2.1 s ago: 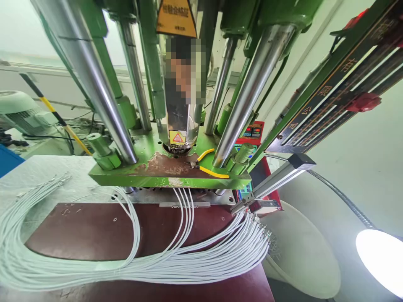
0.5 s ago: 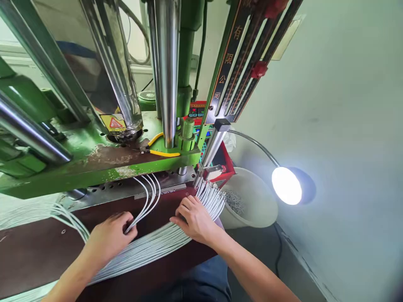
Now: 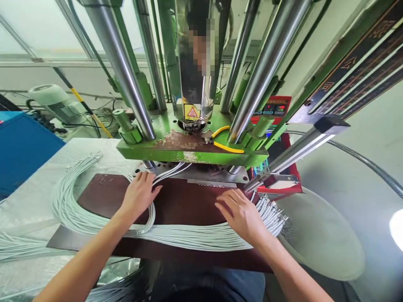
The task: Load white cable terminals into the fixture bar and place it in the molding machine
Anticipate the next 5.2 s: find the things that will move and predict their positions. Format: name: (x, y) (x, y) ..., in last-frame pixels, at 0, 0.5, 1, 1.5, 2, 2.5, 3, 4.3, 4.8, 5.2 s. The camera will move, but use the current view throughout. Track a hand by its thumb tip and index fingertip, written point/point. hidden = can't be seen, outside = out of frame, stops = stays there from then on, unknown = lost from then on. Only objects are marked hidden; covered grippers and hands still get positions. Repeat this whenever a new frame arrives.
grey metal fixture bar: (211, 183) (208, 195) (212, 199) (212, 199) (212, 199) (212, 199) (212, 199) (210, 196) (247, 219) (246, 219)
small bunch of white cables: (150, 186) (153, 199) stops
small bunch of white cables: hidden hidden (195, 225) (200, 227) (196, 223) (243, 260) (274, 267) (238, 273) (243, 272) (246, 280)
left hand: (159, 186)/(156, 183) (180, 234)/(177, 231) (179, 228)/(173, 237) (182, 240)/(174, 247) (181, 231)/(171, 237) (241, 282)/(239, 273) (275, 298)/outside (240, 244)/(244, 244) (262, 245)/(249, 263) (270, 248)/(253, 262)
right hand: (217, 206)/(216, 205) (218, 198)/(215, 196) (215, 223)/(217, 228) (228, 211)/(229, 218) (216, 228)/(215, 224) (240, 225)/(250, 234) (279, 211)/(244, 211) (212, 203)/(216, 196) (251, 220)/(238, 208) (250, 223)/(237, 211)

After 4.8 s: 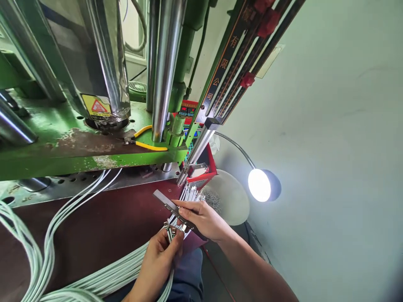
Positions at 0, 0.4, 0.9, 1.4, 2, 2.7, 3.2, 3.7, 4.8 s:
small bunch of white cables: (171, 264) (173, 270) (178, 270) (173, 271) (174, 268) (173, 270) (172, 271) (177, 267) (174, 270)
left hand: (185, 230)/(178, 252) (190, 230)/(181, 249) (186, 228)/(183, 244) (185, 225)/(178, 244) (172, 220)/(173, 224) (172, 221)/(175, 233) (173, 224)/(170, 243) (168, 221)/(165, 230) (168, 220)/(168, 233)

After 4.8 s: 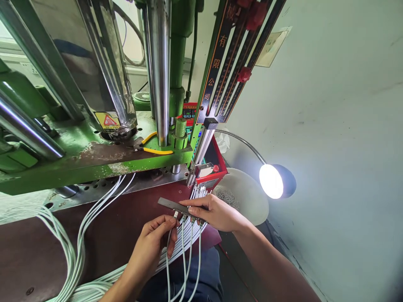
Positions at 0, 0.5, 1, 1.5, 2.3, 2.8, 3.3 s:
grey metal fixture bar: (183, 209) (178, 208) (155, 208) (153, 210) (156, 207) stops
small bunch of white cables: (81, 239) (81, 239) (81, 239) (114, 206) (123, 207) (125, 203) (98, 230)
small bunch of white cables: (185, 267) (184, 265) (175, 243) (173, 235) (164, 222) stops
left hand: (177, 219)/(178, 231) (178, 218)/(177, 230) (149, 238)/(151, 244) (133, 168)/(132, 173) (128, 166)/(133, 167) (127, 167)/(133, 168) (114, 186)/(119, 189)
right hand: (188, 212)/(178, 203) (182, 216)/(173, 208) (161, 208)/(157, 208) (156, 205)/(154, 202) unknown

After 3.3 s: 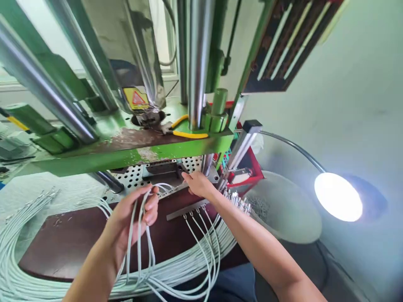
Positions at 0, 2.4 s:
grey metal fixture bar: (173, 191) (164, 189)
right hand: (183, 173)/(184, 189) (192, 211)/(191, 206)

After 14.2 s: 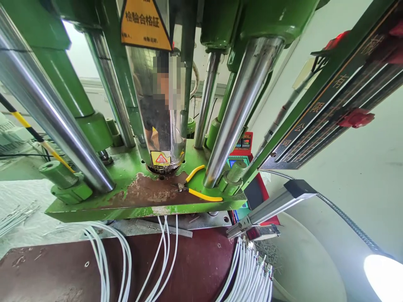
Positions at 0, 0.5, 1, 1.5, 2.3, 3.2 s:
grey metal fixture bar: (165, 228) (165, 228) (167, 225) (189, 243) (198, 248) (198, 248)
small bunch of white cables: (164, 264) (164, 264) (162, 267) (159, 273) (153, 270) (154, 267)

